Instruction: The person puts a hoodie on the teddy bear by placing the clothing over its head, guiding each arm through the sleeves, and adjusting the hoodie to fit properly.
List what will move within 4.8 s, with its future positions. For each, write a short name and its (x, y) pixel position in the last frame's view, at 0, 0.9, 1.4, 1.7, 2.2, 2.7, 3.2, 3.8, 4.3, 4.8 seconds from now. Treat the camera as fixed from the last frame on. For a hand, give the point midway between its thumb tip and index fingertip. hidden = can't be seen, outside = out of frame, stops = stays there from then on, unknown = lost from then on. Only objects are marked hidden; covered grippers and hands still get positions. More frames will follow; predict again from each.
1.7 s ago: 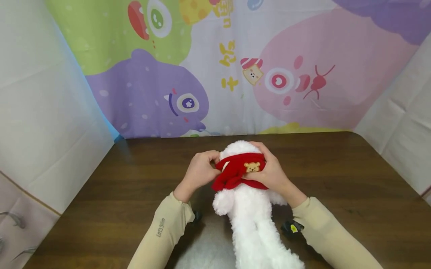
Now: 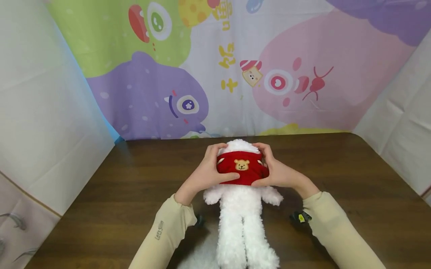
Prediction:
white plush teddy bear: (241, 200) (240, 201) (240, 202) (241, 202) (236, 202) (236, 203) (237, 203) (235, 203) (226, 206) (221, 205)
red knit hoodie with bear patch: (242, 167) (241, 172) (242, 172) (243, 173) (240, 175) (240, 173) (239, 173) (238, 174) (232, 177) (229, 173)
left hand: (229, 157) (229, 165) (229, 167) (228, 170) (227, 168) (224, 170) (222, 173) (224, 166) (224, 159) (221, 153)
right hand: (248, 161) (243, 165) (241, 165) (241, 168) (243, 174) (248, 172) (247, 171) (246, 173) (239, 171) (235, 169)

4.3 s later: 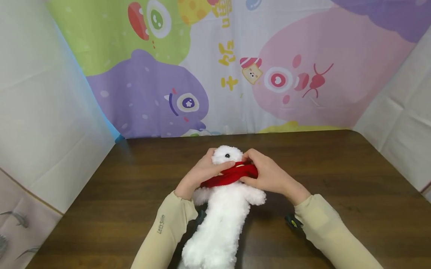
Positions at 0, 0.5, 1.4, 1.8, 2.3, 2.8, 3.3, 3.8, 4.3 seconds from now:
white plush teddy bear: (226, 203) (221, 202) (221, 201) (225, 198) (238, 202) (240, 204) (241, 202) (246, 200) (250, 203)
red knit hoodie with bear patch: (232, 174) (229, 171) (229, 170) (228, 168) (237, 173) (237, 176) (241, 174) stops
left hand: (224, 156) (221, 150) (220, 147) (215, 144) (222, 151) (224, 154) (211, 174) (221, 180) (223, 191)
right hand: (239, 168) (235, 167) (236, 167) (239, 162) (248, 168) (248, 169) (260, 167) (257, 177) (258, 178)

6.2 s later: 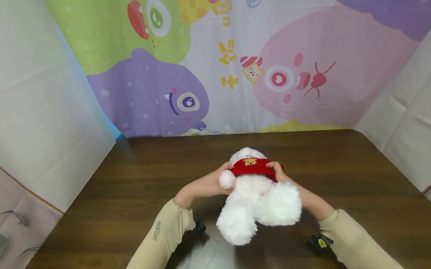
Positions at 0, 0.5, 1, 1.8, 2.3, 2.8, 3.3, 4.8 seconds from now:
white plush teddy bear: (253, 191) (249, 182) (249, 183) (238, 174) (242, 175) (243, 173) (244, 174) (245, 168)
red knit hoodie with bear patch: (253, 167) (249, 157) (249, 158) (246, 153) (252, 159) (249, 155) (247, 159) (247, 151)
left hand: (235, 178) (229, 172) (232, 173) (225, 161) (230, 163) (229, 160) (229, 161) (226, 159)
right hand: (260, 177) (259, 167) (257, 171) (257, 168) (260, 173) (261, 164) (252, 171) (248, 164)

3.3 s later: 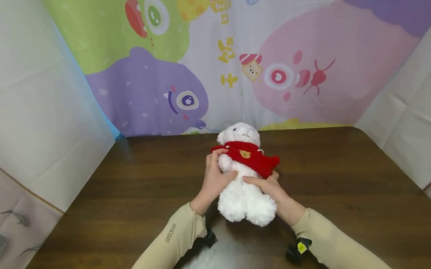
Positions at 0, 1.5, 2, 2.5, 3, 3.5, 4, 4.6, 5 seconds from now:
white plush teddy bear: (244, 173) (245, 166) (244, 167) (244, 168) (248, 168) (249, 170) (247, 172) (245, 170) (253, 167)
red knit hoodie with bear patch: (247, 157) (247, 149) (247, 151) (245, 152) (251, 152) (255, 156) (248, 154) (251, 155) (257, 155)
left hand: (229, 159) (226, 158) (228, 158) (230, 159) (236, 160) (228, 162) (230, 161) (225, 164) (234, 167)

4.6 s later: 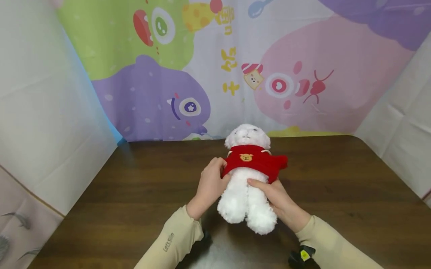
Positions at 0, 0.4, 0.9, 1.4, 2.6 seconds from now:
white plush teddy bear: (246, 176) (254, 173) (245, 170) (241, 169) (252, 165)
red knit hoodie with bear patch: (252, 161) (258, 162) (247, 158) (243, 159) (256, 154)
left hand: (226, 170) (235, 173) (234, 166) (233, 166) (231, 172)
right hand: (248, 170) (254, 171) (252, 169) (254, 172) (257, 166)

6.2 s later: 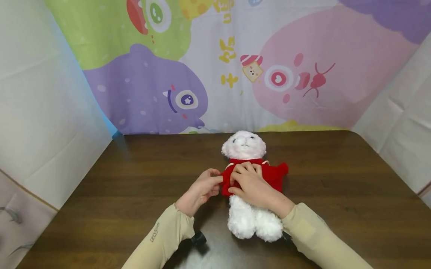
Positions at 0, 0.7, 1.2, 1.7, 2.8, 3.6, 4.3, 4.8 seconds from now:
white plush teddy bear: (249, 185) (251, 185) (250, 189) (250, 186) (252, 187) (245, 187) (232, 184) (225, 182)
red knit hoodie with bear patch: (251, 176) (251, 177) (246, 179) (251, 176) (254, 177) (244, 178) (232, 175) (228, 173)
left hand: (221, 174) (218, 171) (213, 169) (220, 171) (221, 171) (216, 164) (212, 164) (210, 164)
right hand: (228, 186) (232, 187) (242, 189) (234, 183) (231, 170) (233, 175) (238, 177) (249, 170)

